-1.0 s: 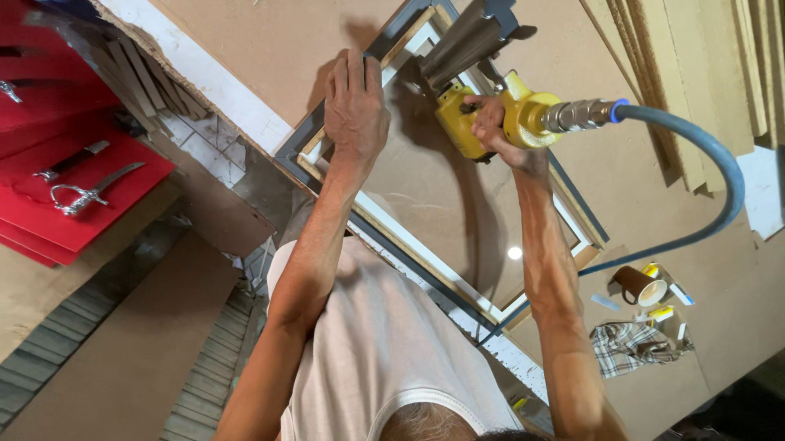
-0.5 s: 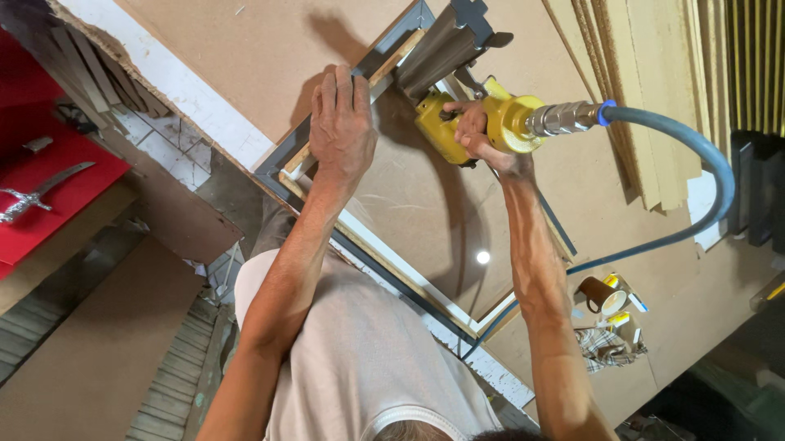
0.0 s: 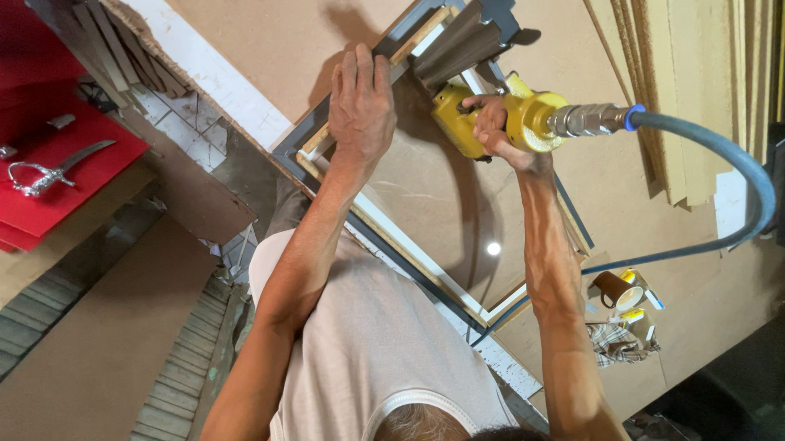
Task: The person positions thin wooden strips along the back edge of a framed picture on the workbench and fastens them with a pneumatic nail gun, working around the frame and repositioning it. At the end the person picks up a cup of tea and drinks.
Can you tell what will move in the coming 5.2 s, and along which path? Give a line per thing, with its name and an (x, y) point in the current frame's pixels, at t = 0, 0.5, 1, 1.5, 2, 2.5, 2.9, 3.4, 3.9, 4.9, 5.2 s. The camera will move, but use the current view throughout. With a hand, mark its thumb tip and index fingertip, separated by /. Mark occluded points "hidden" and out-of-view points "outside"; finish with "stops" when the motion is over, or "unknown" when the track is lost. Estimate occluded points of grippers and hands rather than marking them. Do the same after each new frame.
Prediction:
black-edged picture frame with glass: (432, 179) (434, 166) (436, 165) (451, 170) (417, 149) (417, 156) (478, 161) outside hidden hidden hidden
yellow pneumatic nail gun: (483, 102) (406, 157) (411, 159) (516, 260) (550, 365) (553, 346) stops
left hand: (378, 83)/(377, 54) (330, 130)/(329, 107) (333, 125)/(331, 104) (323, 96)/(326, 80) (286, 62)/(275, 55) (305, 43)/(295, 29) (366, 31)/(367, 27) outside unknown
right hand: (484, 135)/(498, 139) (427, 176)/(439, 177) (429, 178)/(443, 184) (484, 274)/(496, 274) (526, 377)/(517, 377) (451, 327)/(446, 325) (430, 273)/(432, 267) outside unknown

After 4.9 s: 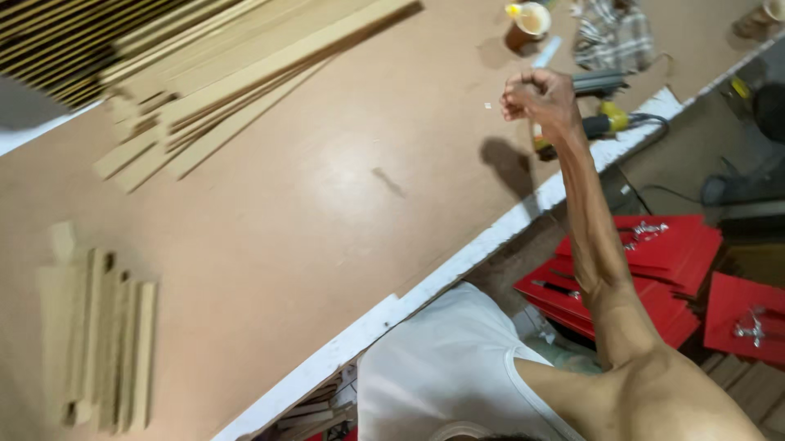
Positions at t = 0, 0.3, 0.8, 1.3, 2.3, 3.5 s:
brown mug of tea: (526, 27) (526, 27) (515, 32) (555, 27) (703, 150) (705, 201)
right hand: (511, 89)/(509, 88) (541, 57)/(543, 44) (505, 55)/(499, 61) (550, 65)/(543, 72) (743, 185)/(721, 174) (747, 234)/(725, 213)

